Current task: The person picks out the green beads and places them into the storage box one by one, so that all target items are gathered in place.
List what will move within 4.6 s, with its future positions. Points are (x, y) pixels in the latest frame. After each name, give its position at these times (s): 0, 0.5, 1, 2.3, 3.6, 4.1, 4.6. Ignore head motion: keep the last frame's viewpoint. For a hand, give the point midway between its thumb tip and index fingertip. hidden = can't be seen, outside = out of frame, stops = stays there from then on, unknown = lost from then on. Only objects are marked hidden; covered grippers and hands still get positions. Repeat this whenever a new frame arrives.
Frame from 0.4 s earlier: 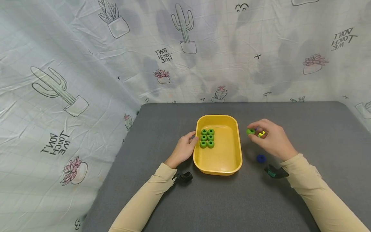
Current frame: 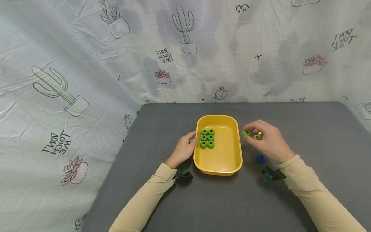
green ring bead: (246, 133) (234, 132) (221, 130) (203, 147) (202, 152) stops
right hand: (243, 135) (232, 134) (218, 132) (200, 150) (206, 140) (217, 137) (231, 132)

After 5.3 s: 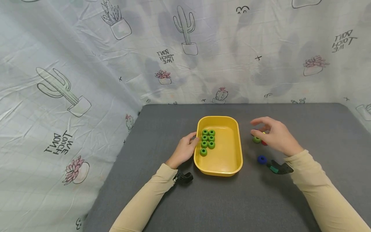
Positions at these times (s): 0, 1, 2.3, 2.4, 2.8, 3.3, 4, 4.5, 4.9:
green ring bead: (257, 140) hidden (254, 141) (254, 141) (253, 144) (252, 141) (247, 138) (242, 139) (234, 136)
right hand: (249, 129) (254, 137) (250, 142) (250, 143) (251, 145) (250, 142) (245, 139) (239, 140) (231, 138)

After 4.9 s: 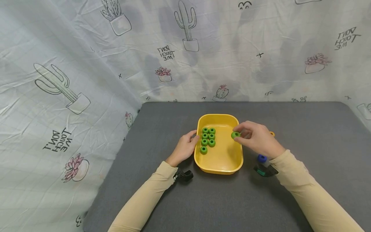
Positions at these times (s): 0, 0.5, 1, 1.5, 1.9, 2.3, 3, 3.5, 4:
green ring bead: (235, 135) (222, 134) (212, 137) (212, 143) (211, 147) (210, 150) stops
right hand: (232, 136) (219, 136) (210, 140) (208, 147) (208, 150) (208, 148) (225, 133) (238, 125) (260, 112)

